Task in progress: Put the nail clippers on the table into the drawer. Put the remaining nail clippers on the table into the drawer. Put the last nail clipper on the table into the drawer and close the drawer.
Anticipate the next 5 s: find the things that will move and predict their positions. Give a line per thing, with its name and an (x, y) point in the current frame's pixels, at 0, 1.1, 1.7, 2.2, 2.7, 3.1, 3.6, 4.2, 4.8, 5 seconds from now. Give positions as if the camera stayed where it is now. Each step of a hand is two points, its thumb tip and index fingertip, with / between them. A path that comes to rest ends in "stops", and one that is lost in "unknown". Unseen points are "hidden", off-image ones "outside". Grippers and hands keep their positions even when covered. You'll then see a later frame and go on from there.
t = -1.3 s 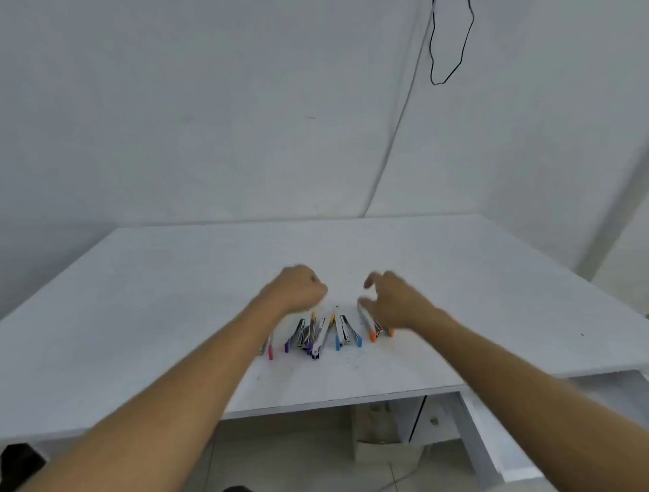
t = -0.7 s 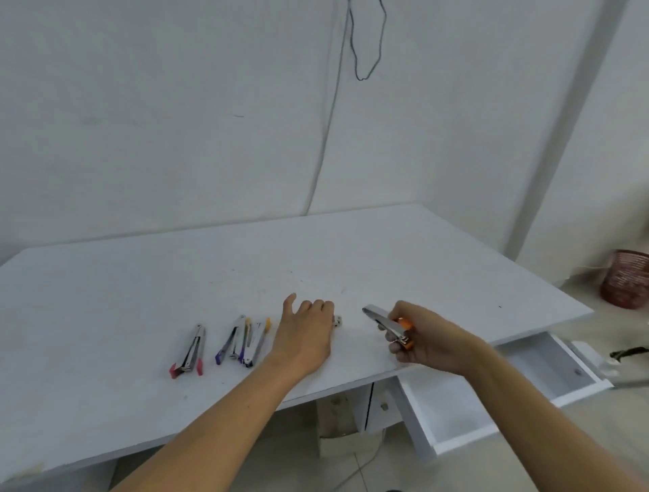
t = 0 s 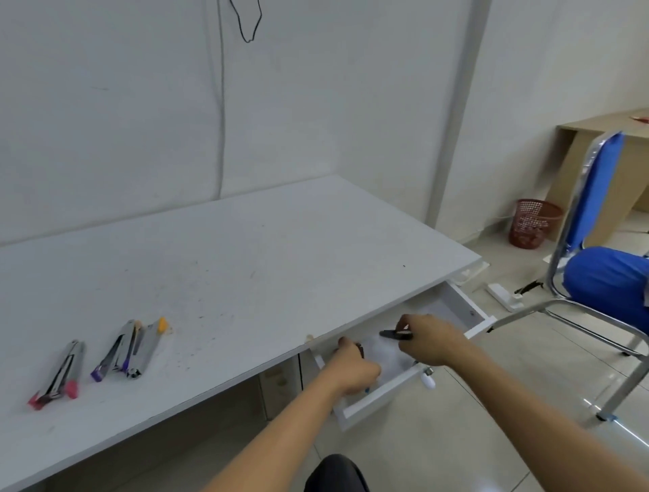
orange-tipped metal clipper: (398, 334) (431, 325) stops
blue-tipped metal clipper: (359, 351) hidden (420, 333) stops
yellow-tipped metal clipper: (145, 348) (145, 348) (145, 348) (199, 338) (323, 322) (398, 336) (393, 323) (399, 330) (404, 336) (404, 336)
purple-tipped metal clipper: (116, 352) (116, 352) (124, 347) (167, 361) (213, 377) (350, 364) (361, 342) (364, 357) stops
left hand: (370, 371)/(354, 349) (272, 342)/(279, 326) (115, 363)/(124, 331) (138, 364)/(134, 314) (235, 350)/(238, 360) (365, 390)/(357, 360) (378, 362)/(371, 348) (358, 364)/(363, 344) (17, 401)/(22, 373) outside/(4, 381)
right hand: (405, 339)/(401, 333) (338, 308)/(325, 308) (126, 388)/(127, 350) (198, 351)/(204, 331) (326, 316)/(294, 306) (403, 336)/(411, 357) (401, 332)/(399, 319) (382, 323)/(367, 320) (117, 381)/(110, 365) (74, 400)/(80, 359)

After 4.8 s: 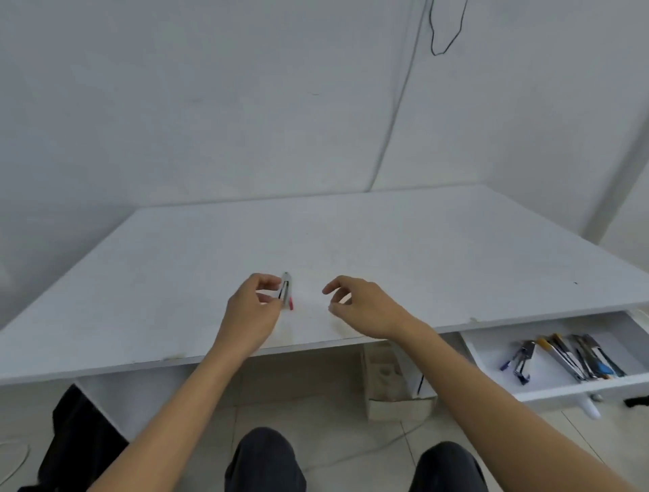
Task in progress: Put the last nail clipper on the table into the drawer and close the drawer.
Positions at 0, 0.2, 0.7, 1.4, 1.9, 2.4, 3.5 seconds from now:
red-tipped metal clipper: (285, 291) (285, 291) (319, 292) (529, 380) (531, 339) (550, 358) hidden
white desk drawer: (558, 362) (558, 362) (558, 362) (558, 362) (558, 362) (558, 362) (553, 341)
left hand: (277, 297)/(280, 280) (249, 305)/(255, 285) (267, 312)/(270, 294) (451, 312)/(463, 306) (492, 317)/(502, 314) (495, 324)/(499, 310) (512, 326)/(506, 296)
right hand: (331, 304)/(322, 293) (296, 310)/(295, 285) (328, 297)/(324, 291) (534, 376)/(514, 381) (535, 346)/(534, 343) (622, 381)/(620, 364) (523, 334)/(574, 336)

